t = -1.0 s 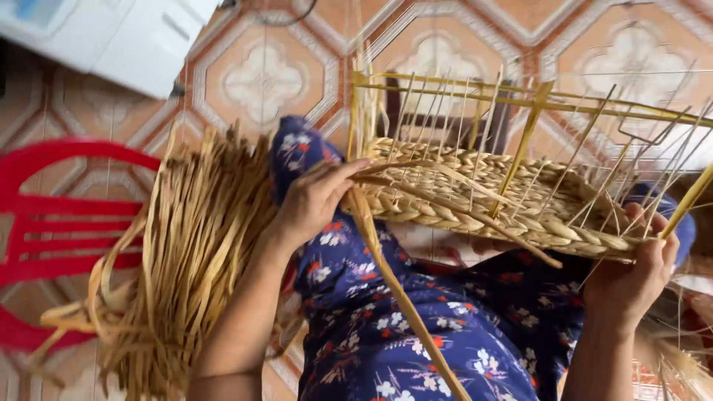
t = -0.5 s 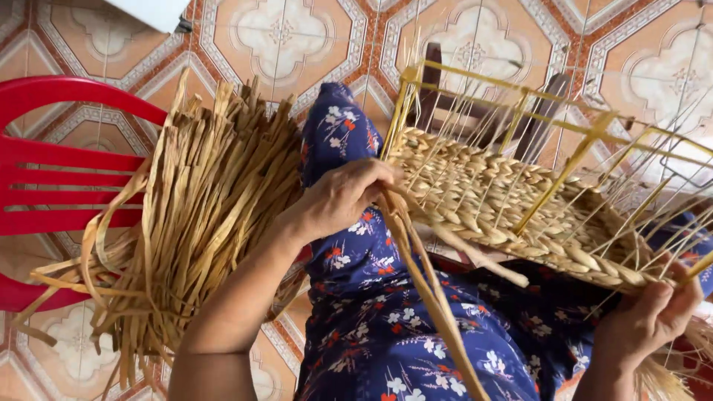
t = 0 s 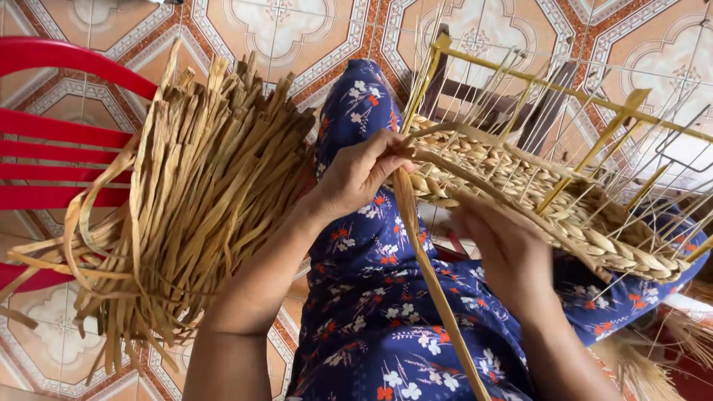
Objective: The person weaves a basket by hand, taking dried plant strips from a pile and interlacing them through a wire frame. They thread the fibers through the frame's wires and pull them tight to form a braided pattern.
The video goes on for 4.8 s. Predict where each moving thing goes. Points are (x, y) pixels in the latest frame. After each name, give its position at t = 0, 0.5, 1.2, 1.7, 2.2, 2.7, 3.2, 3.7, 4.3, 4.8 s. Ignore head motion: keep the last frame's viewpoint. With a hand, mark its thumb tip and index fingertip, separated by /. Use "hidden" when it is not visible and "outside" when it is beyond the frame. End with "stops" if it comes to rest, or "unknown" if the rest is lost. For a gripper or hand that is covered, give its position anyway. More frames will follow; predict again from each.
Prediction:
woven basket on a yellow wire frame: (540, 189) (526, 179) (537, 174) (539, 173) (545, 177) (543, 175) (549, 170) (551, 176) (560, 184) (557, 180)
long wide dried plant strip: (437, 290) (430, 284) (443, 276) (561, 183) (551, 74) (568, 194) (566, 237) (565, 230) (590, 240) (484, 228)
short brown dried plant strip: (513, 206) (442, 152) (441, 172) (475, 223) (455, 251) (453, 251) (457, 243) (439, 204) (480, 138) (491, 175)
thin pale dried plant strip: (490, 139) (449, 108) (369, 114) hidden hidden hidden hidden hidden hidden hidden
left hand: (403, 160)/(406, 148) (390, 149)/(392, 138) (412, 147)/(423, 139) (419, 168)/(422, 161) (412, 143)/(420, 138) (430, 170)/(452, 153) (422, 139)/(425, 139) (438, 153)/(438, 149) (432, 162)/(428, 158) (446, 161)/(446, 164)
right hand: (474, 224)/(462, 207) (468, 149)/(454, 154) (437, 182)/(441, 173) (468, 168)/(467, 144) (471, 145)/(463, 147) (492, 196)/(506, 167) (499, 203)/(515, 197) (445, 215)/(449, 198) (476, 190)/(479, 165) (476, 201)/(489, 182)

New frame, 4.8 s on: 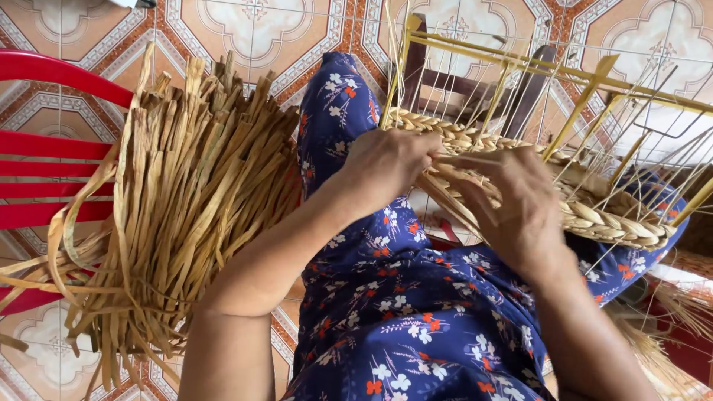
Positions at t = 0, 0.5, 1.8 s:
long wide dried plant strip: (468, 217) (476, 227) (593, 192)
short brown dried plant strip: (468, 164) (483, 185) (441, 239)
left hand: (426, 153)/(426, 156) (419, 154)/(420, 138) (442, 156)/(443, 152)
right hand: (452, 190)/(464, 171) (488, 207)/(502, 184) (513, 194)/(516, 171)

